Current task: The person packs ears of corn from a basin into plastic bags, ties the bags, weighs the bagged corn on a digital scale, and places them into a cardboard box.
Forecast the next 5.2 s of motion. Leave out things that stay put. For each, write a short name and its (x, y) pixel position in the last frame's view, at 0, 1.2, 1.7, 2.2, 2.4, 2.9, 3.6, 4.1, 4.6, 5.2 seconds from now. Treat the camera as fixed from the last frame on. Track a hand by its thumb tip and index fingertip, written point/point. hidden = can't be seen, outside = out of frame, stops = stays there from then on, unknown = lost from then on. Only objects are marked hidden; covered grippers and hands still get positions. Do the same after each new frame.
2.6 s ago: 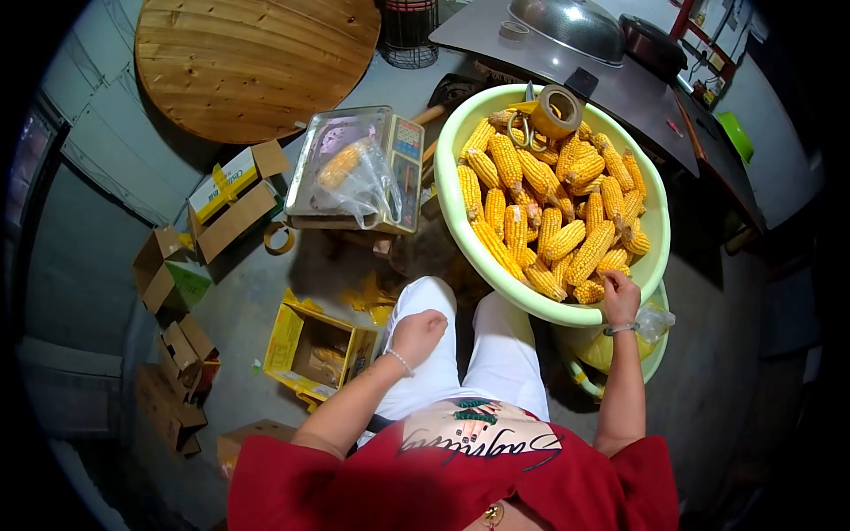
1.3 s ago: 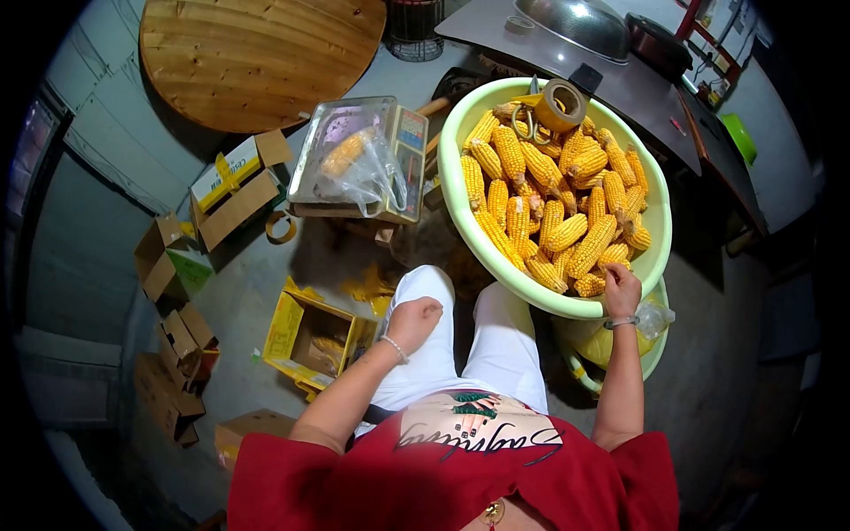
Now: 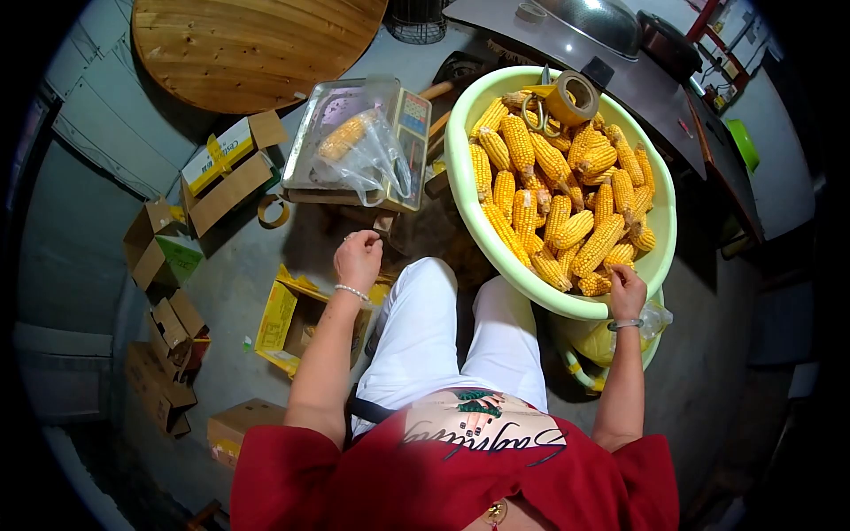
clear plastic bag with corn: (356, 146) (358, 145) (351, 134) (435, 120) (517, 145) (598, 272) (581, 270) (597, 286) (595, 292) (600, 285)
left hand: (380, 243)/(376, 240) (410, 183)/(405, 193) (360, 106)/(358, 111) (451, 11)/(447, 17) (559, 49)/(554, 53) (621, 205)/(618, 207) (616, 216)/(612, 216) (608, 255)/(598, 247) (633, 270)/(633, 260) (601, 260)/(610, 231)
right hand: (615, 273)/(614, 267) (616, 271)/(616, 267) (617, 273)/(616, 268) (618, 272)/(617, 268) (618, 272)/(617, 268) (615, 272)/(618, 263) (592, 245)/(582, 233) (622, 248)/(611, 246) (600, 277)/(599, 274) (628, 255)/(611, 261)

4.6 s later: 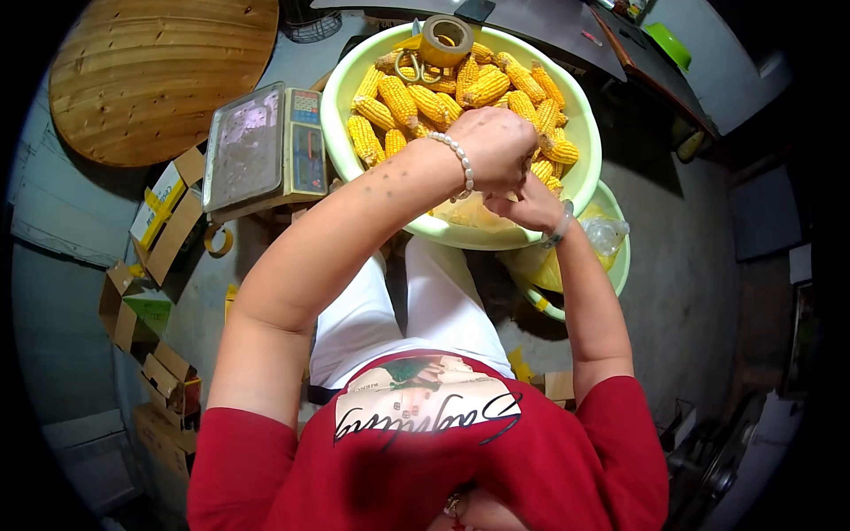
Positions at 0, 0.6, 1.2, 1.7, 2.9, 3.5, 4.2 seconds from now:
clear plastic bag with corn: (470, 210) (482, 202) (484, 206) (479, 203) (484, 206) (493, 211) (359, 168)
left hand: (514, 173)/(512, 164) (483, 177)/(486, 145) (477, 177)/(489, 169) (475, 175)/(474, 173) (485, 172)/(491, 146) (501, 201)/(503, 193) (364, 136)/(368, 124)
right hand: (490, 196)/(489, 193) (514, 163)/(499, 176) (498, 188)/(496, 183) (497, 185)/(489, 173) (488, 178)/(484, 177) (499, 170)/(493, 163) (514, 183)/(509, 182)

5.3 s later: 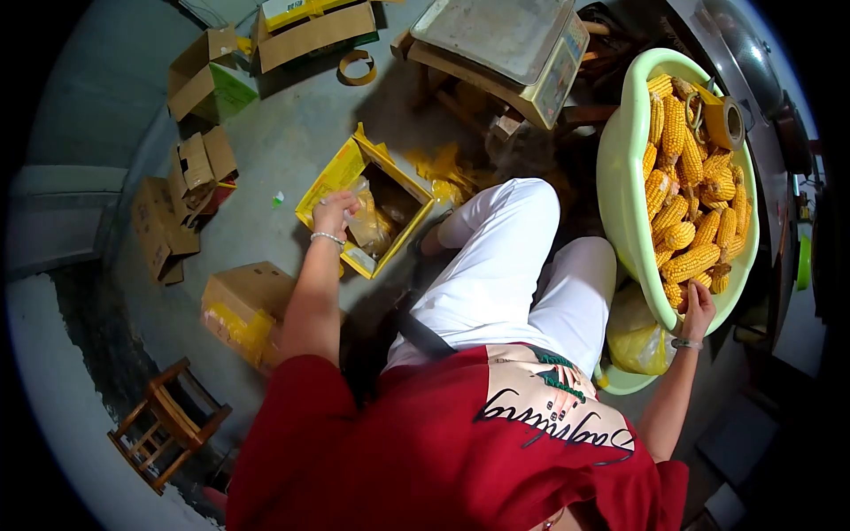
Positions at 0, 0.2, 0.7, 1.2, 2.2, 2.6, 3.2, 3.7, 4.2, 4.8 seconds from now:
left hand: (351, 197)/(349, 192) (356, 197)/(353, 192) (365, 190)/(366, 189) (361, 204)/(361, 206) (380, 229)/(380, 220) (383, 234)/(387, 228) (380, 218)/(374, 208) (381, 211)/(371, 205) (390, 221)/(386, 219) (384, 228)/(386, 223)

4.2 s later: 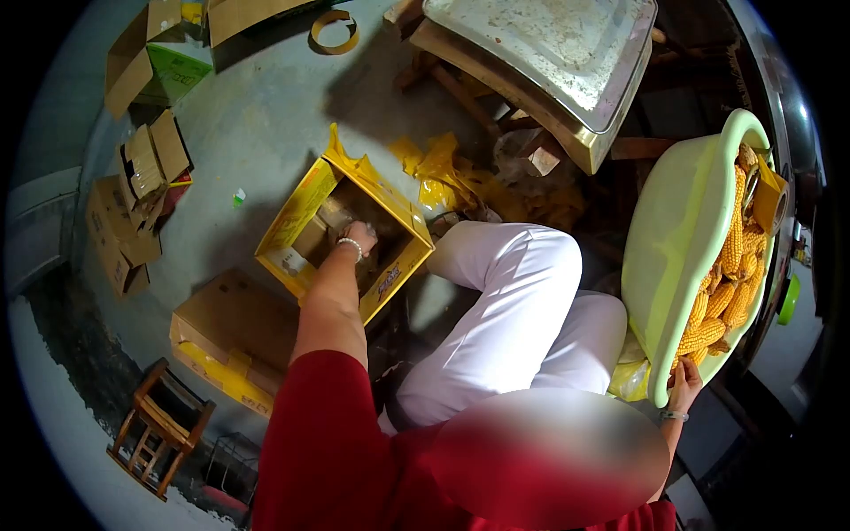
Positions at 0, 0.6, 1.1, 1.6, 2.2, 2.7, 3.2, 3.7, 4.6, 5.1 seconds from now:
yellow cardboard box: (345, 236) (345, 236) (345, 236) (345, 236) (344, 241) (333, 229) (343, 248) (364, 258) (377, 286) (377, 286)
thin clear plastic bag: hidden hidden hidden hidden hidden hidden hidden hidden (669, 407) (665, 389)
left hand: (372, 237)/(366, 232) (366, 253)/(368, 243) (376, 252)/(377, 247) (373, 264)/(378, 251) (379, 298)/(378, 282) (372, 278)/(372, 267) (371, 317)/(367, 308) (386, 312)/(375, 304) (589, 332)/(592, 328) (590, 322)/(590, 322)
right hand: (681, 362)/(679, 359) (682, 362)/(680, 358) (681, 361)/(679, 359) (683, 360)/(681, 357) (685, 361)/(683, 357) (685, 362)/(683, 358) (684, 369)/(683, 364) (676, 402)/(678, 398) (636, 415)/(641, 410) (652, 391)/(662, 387)

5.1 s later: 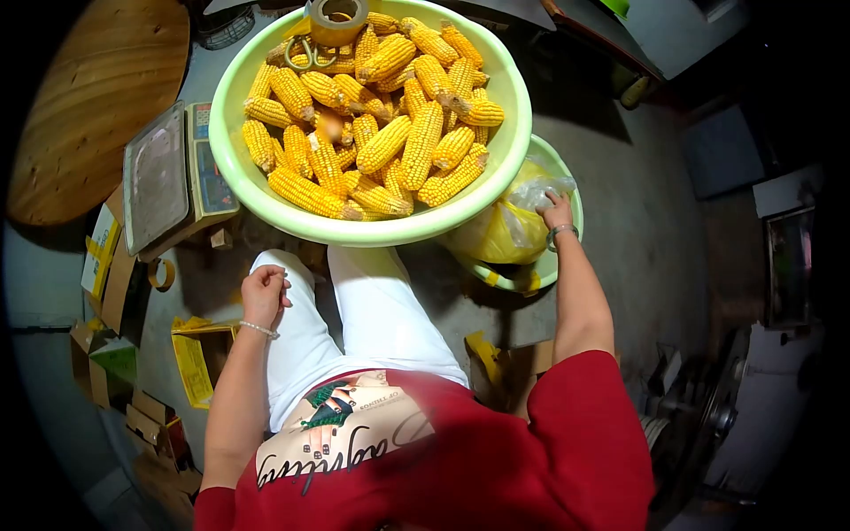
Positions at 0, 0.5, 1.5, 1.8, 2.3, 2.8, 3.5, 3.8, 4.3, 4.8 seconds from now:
thin clear plastic bag: (545, 191) (553, 201) (404, 256) (376, 249) (352, 254) (317, 177) (354, 179) (355, 170) (323, 182) (354, 192)
left hand: (280, 273)/(284, 272) (281, 273)/(284, 272) (401, 278)/(381, 222) (370, 280)/(356, 226) (291, 244)/(293, 245) (237, 181)/(243, 170) (304, 196)/(300, 195) (326, 168)/(324, 181) (275, 176)/(270, 168) (333, 176)/(318, 181)
right hand: (537, 209)/(546, 192) (572, 213)/(570, 207) (425, 220)/(408, 214) (397, 213)/(381, 205) (428, 170)/(413, 160) (372, 194)/(373, 159) (415, 139)/(417, 134) (347, 191)/(346, 181) (387, 196)/(381, 174) (384, 197)/(365, 189)

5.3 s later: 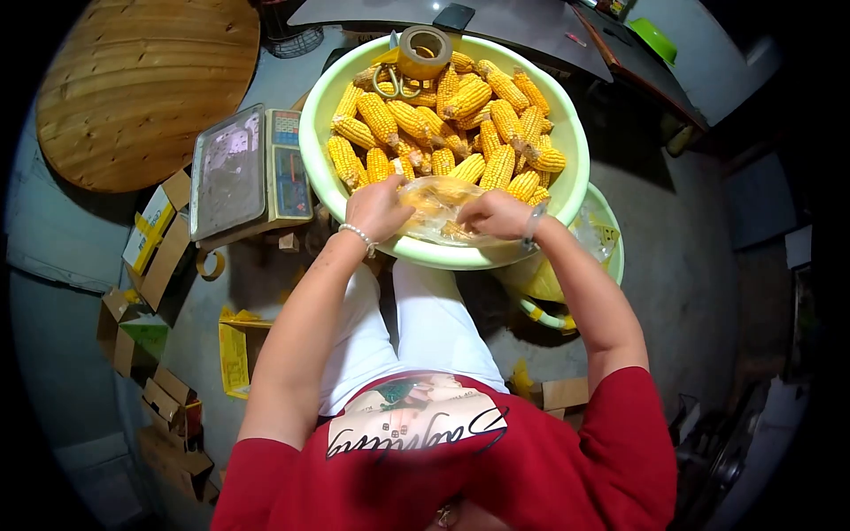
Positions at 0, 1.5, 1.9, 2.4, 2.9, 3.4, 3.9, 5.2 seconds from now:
thin clear plastic bag: (441, 210) (465, 214) (466, 214) (467, 214) (466, 213) (461, 208) (437, 218) (440, 218)
ear of corn: (547, 159) (543, 159) (505, 124) (441, 157) stops
ear of corn: (530, 127) (530, 127) (530, 126) (530, 124) (530, 123) (555, 108) (434, 202) (440, 217)
left hand: (409, 206)/(400, 192) (408, 206)/(403, 209) (410, 206)/(403, 208) (410, 207)/(403, 209) (413, 206)/(405, 207) (407, 192)/(401, 198) (407, 184)/(400, 193) (402, 183)/(395, 190)
right hand: (477, 224)/(461, 219) (555, 163)/(548, 150) (507, 145)/(521, 137) (498, 119)/(503, 115) (522, 134)/(533, 129) (557, 109)/(558, 100) (451, 229)/(430, 188) (479, 229)/(488, 219)

